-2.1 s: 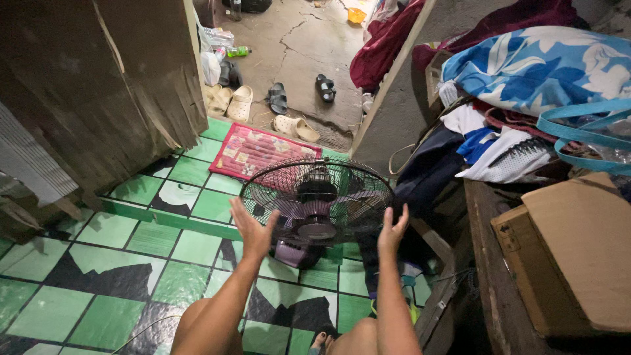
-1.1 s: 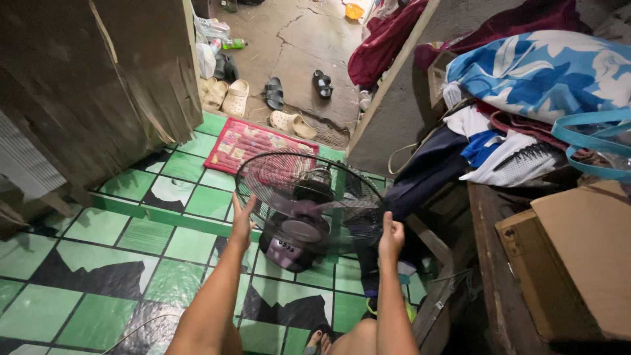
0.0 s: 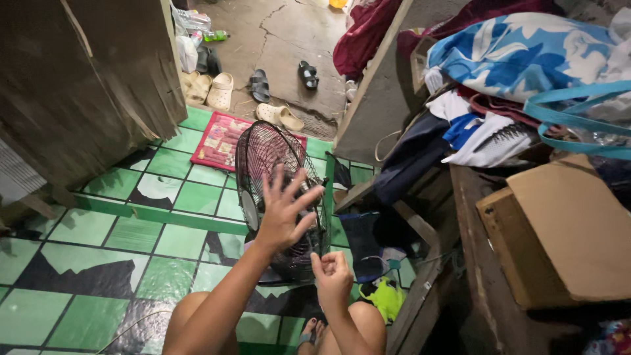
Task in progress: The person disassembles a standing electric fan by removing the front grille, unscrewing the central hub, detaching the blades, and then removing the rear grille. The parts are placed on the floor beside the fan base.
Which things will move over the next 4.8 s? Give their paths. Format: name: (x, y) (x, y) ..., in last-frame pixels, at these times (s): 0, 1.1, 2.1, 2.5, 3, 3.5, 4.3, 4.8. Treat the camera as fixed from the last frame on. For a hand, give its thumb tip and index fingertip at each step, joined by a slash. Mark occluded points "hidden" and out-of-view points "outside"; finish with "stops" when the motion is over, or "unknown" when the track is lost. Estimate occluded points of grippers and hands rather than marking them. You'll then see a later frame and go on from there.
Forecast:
purple and black electric fan: (286, 205) (291, 200) (282, 218) stops
front wire grille with lilac center: (256, 197) (266, 186) (258, 218) (261, 221) (261, 228) stops
left hand: (315, 216)/(319, 189) (319, 181)/(310, 161) (285, 212)/(279, 190) (252, 254)/(273, 260) (250, 253)/(277, 254) (253, 240)/(267, 241) (291, 276)/(305, 281) (287, 273)/(299, 274)
right hand: (313, 255)/(325, 262) (298, 200)/(319, 193) (314, 205)/(322, 198) (320, 216)/(323, 211) (316, 240)/(320, 230) (314, 237)/(319, 233) (311, 236)/(320, 232) (317, 238)/(324, 235)

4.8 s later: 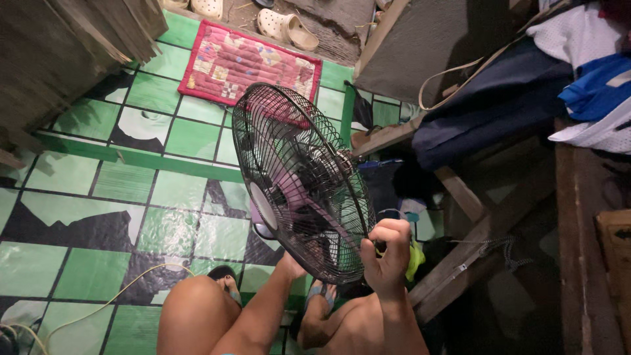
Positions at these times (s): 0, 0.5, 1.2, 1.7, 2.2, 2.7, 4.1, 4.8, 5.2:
purple and black electric fan: (309, 185) (309, 185) (309, 181) (313, 192) (316, 200) (317, 198) (307, 188) (310, 190) (313, 188)
front wire grille with lilac center: (278, 195) (279, 191) (278, 189) (285, 204) (287, 207) (290, 207) (294, 214) (307, 227) (309, 220)
translucent purple fan blades: (291, 190) (290, 190) (288, 188) (291, 198) (299, 206) (301, 203) (294, 201) (304, 201) (306, 198)
left hand: (303, 232)/(317, 235) (304, 230)/(318, 233) (296, 217)/(312, 218) (242, 157)/(256, 164) (241, 150)/(251, 169) (244, 151)/(249, 159) (263, 85)/(224, 95) (338, 248)/(374, 179) (340, 240)/(339, 172)
right hand: (362, 236)/(373, 235) (361, 233)/(372, 230) (358, 240)/(372, 238) (378, 246)/(390, 242) (380, 220)/(381, 217) (386, 215)/(389, 212) (398, 218)/(398, 215) (395, 233)/(406, 228) (365, 276)/(386, 269)

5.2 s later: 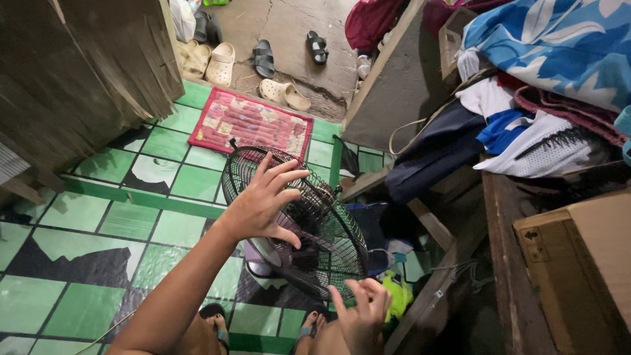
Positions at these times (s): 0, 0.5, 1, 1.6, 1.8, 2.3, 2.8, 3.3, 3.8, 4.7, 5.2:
front wire grille with lilac center: (279, 237) (273, 237) (270, 240) (271, 247) (269, 246) (258, 256) (240, 260) (187, 273) (109, 263) (203, 149) (216, 153)
left hand: (300, 248)/(298, 194) (281, 242)/(285, 202) (286, 243)/(285, 206) (289, 214)/(279, 209) (291, 216)/(281, 212) (276, 237)/(266, 235) (228, 240)/(218, 238) (162, 240)/(157, 220) outside/(2, 249) (164, 186)/(177, 179) (202, 180)/(202, 186)
right hand: (332, 290)/(347, 282) (340, 280)/(340, 269) (334, 246)/(323, 232) (333, 249)/(331, 243) (336, 250)/(330, 239) (324, 267)/(316, 252) (300, 261)/(297, 277) (235, 248)/(237, 263) (199, 289)/(196, 269) (274, 260)/(276, 252) (283, 245)/(290, 230)

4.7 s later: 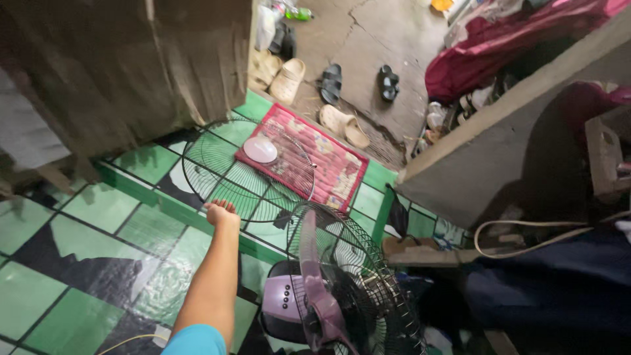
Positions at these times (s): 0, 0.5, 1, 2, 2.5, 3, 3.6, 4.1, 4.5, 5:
purple and black electric fan: (340, 294) (340, 294) (337, 299) (340, 292) (350, 271) (367, 249) (377, 257) (393, 285) (391, 318) (377, 313)
front wire grille with lilac center: (250, 168) (261, 173) (263, 179) stops
translucent purple fan blades: (323, 308) (323, 308) (329, 317) (334, 306) (351, 275) (370, 249) (383, 256) (401, 284) (389, 313) (375, 311)
black hub cap: (308, 320) (308, 320) (308, 320) (308, 320) (347, 292) (371, 263) (383, 273) (403, 300) (388, 334) (373, 333)
left hand: (200, 202)/(215, 196) (240, 201)/(238, 206) (267, 190)/(288, 189) (274, 223)/(274, 217) (271, 219)/(273, 208) (297, 191)/(300, 188) (314, 196)/(318, 193) (328, 238)/(331, 234) (314, 267)/(315, 261) (330, 334)/(313, 312)
right hand: (306, 349)/(310, 338) (324, 340)/(337, 321) outside outside/(454, 352) (464, 291)/(470, 268) (479, 251)/(491, 232) (376, 274)/(399, 277) (404, 298)/(415, 306) (388, 333)/(398, 340) (389, 342)/(383, 338)

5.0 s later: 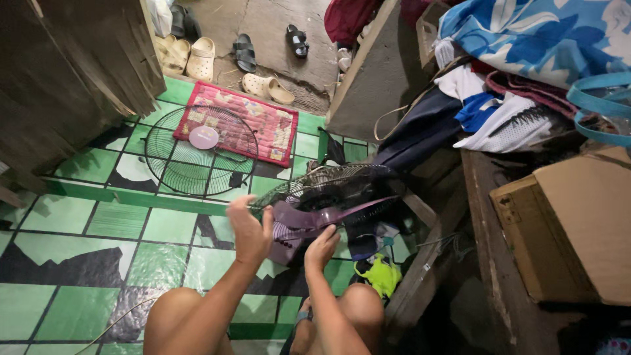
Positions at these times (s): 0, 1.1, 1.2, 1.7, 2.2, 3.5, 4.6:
left hand: (270, 208)/(252, 195) (307, 223)/(313, 206) (305, 223)/(313, 205) (307, 224)/(313, 206) (307, 223)/(312, 206) (304, 222)/(312, 205) (297, 218)/(309, 204)

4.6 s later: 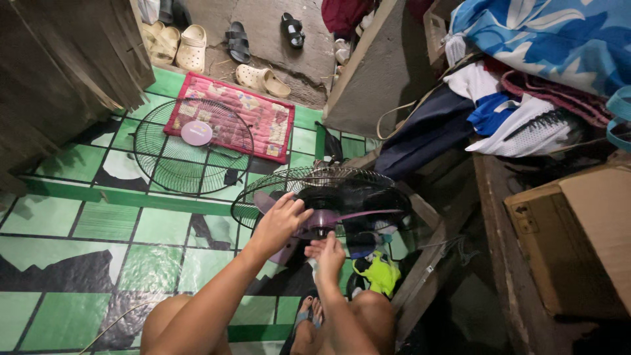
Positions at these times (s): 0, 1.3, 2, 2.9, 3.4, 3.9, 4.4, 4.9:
translucent purple fan blades: (320, 219) (324, 220) (319, 221) (320, 228) (329, 236) (332, 230) (312, 225) (322, 225)
black hub cap: (321, 234) (317, 239) (312, 243) (193, 215) (181, 237) (173, 228) stops
left hand: (298, 223)/(310, 208) (300, 224)/(324, 213) (312, 244)/(317, 236) (169, 224)/(164, 215) (175, 232)/(173, 225) (178, 231)/(167, 223) (255, 260)/(257, 248) (315, 240)/(308, 218)
right hand: (328, 233)/(325, 239) (327, 238)/(321, 240) (318, 240)/(319, 237) (321, 234)/(338, 228) (317, 233)/(331, 217) (324, 240)/(336, 218) (327, 229)/(332, 212) (335, 220)/(335, 220)

